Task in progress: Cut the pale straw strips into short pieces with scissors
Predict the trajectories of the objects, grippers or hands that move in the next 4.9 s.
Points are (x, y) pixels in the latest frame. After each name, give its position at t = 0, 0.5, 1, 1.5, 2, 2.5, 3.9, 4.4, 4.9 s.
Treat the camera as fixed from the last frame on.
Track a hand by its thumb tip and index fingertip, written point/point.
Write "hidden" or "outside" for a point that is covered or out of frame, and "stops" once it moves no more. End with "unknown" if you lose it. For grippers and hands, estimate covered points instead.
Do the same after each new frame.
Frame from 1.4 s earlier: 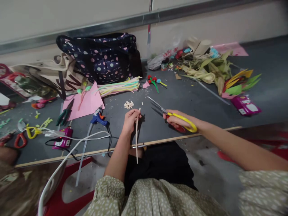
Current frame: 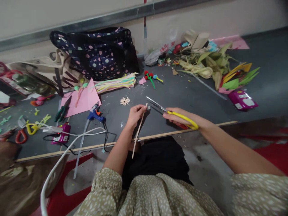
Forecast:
scissors with red and yellow handles: (171, 114) (165, 117) (165, 115) (164, 117) (164, 116) (163, 116) (167, 113) (156, 112) (153, 113)
left hand: (147, 107)/(147, 110) (146, 107)/(146, 110) (149, 110)/(149, 109) (148, 110)/(148, 110) (148, 110)/(148, 111) (149, 110)/(148, 112) (140, 107)/(140, 109) (141, 107)/(142, 109) (139, 106)/(139, 107)
right hand: (163, 116)/(168, 118) (158, 120)/(164, 120) (158, 118)/(163, 118) (157, 120)/(163, 120) (157, 119)/(163, 120) (156, 119)/(162, 120) (159, 117)/(163, 116) (149, 114)/(147, 110) (149, 114)/(146, 108)

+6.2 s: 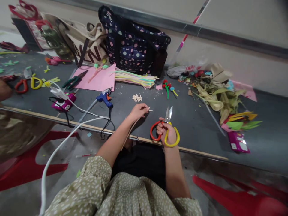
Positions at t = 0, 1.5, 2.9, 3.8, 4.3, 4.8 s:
scissors with red and yellow handles: (166, 127) (165, 129) (163, 126) (175, 127) (175, 128) (173, 129)
left hand: (149, 109)/(148, 110) (152, 115)/(150, 115) (150, 116)/(148, 118) (145, 106)/(144, 108) (150, 106)/(149, 107) (148, 112)/(147, 111)
right hand: (163, 124)/(161, 119) (159, 130)/(161, 132) (161, 129)/(161, 130) (169, 131)/(169, 127) (169, 130)/(168, 127) (170, 131)/(167, 125)

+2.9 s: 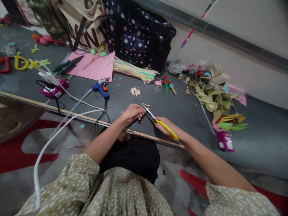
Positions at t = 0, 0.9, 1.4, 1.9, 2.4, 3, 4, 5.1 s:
scissors with red and yellow handles: (159, 122) (171, 123) (170, 124) (168, 125) (158, 119) (156, 117) (154, 117) (156, 119)
long pale straw strip: (131, 123) hidden hidden (133, 118) (134, 120) (140, 117) (139, 117) (138, 118)
left hand: (146, 111)/(145, 112) (142, 101)/(141, 102) (147, 100)/(147, 101) (145, 106)/(144, 105) (147, 109)/(144, 108) (149, 110)/(146, 107) (147, 111)/(145, 108) (148, 110)/(146, 110)
right hand: (156, 124)/(157, 126) (164, 127)/(164, 123) (164, 126)/(164, 122) (165, 127)/(163, 121) (159, 123)/(157, 114) (154, 120)/(154, 113) (155, 120)/(154, 115) (158, 122)/(156, 116)

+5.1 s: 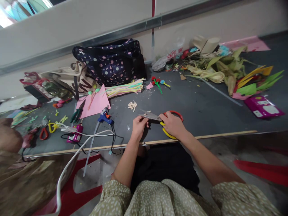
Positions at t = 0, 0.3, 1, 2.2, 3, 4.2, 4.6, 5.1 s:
scissors with red and yellow handles: (163, 121) (169, 114) (170, 112) (161, 118) (162, 119) (166, 119) (170, 115) (169, 114)
long pale straw strip: (144, 129) (141, 128) (134, 125) (143, 127) (146, 130) (144, 131) hidden hidden
right hand: (166, 123)/(162, 118) (170, 118)/(168, 113) (172, 118)/(169, 112) (164, 122)/(159, 116) (166, 123)/(161, 119) (171, 123)/(166, 120) (173, 119)/(170, 114) (173, 119)/(170, 114)

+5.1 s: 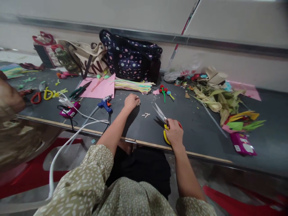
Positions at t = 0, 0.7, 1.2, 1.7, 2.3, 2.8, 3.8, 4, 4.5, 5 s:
scissors with red and yellow handles: (166, 122) (166, 122) (168, 121) (173, 120) (174, 120) (171, 121) (157, 120) stops
long pale straw strip: hidden hidden hidden (144, 127) (144, 126) (134, 120) (139, 120) hidden hidden hidden
left hand: (138, 101)/(138, 100) (150, 109)/(147, 109) (148, 113)/(148, 114) (165, 128)/(163, 126) (165, 125)/(162, 124) (144, 116)/(143, 116) (146, 116)/(148, 115) (147, 116)/(149, 117) (147, 116)/(150, 118) (148, 116)/(150, 115)
right hand: (168, 128)/(166, 122) (167, 128)/(166, 122) (168, 127)/(168, 121) (173, 125)/(173, 119) (173, 126)/(174, 119) (171, 126)/(171, 119) (159, 124)/(155, 118) (159, 124)/(155, 118) (158, 124)/(155, 119) (160, 125)/(157, 121)

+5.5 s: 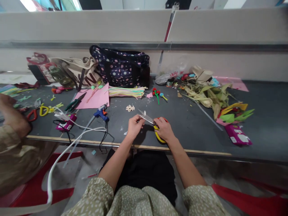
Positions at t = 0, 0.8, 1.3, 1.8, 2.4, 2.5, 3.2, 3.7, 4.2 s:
long pale straw strip: hidden hidden hidden (127, 126) (133, 122) (134, 123) hidden hidden hidden
left hand: (145, 120)/(145, 120) (126, 105)/(127, 105) (127, 105)/(128, 106) (141, 117)/(141, 115) (139, 116)/(140, 118) (140, 116)/(140, 120) (143, 121)/(145, 119) (144, 121)/(146, 122) (144, 126)/(145, 128)

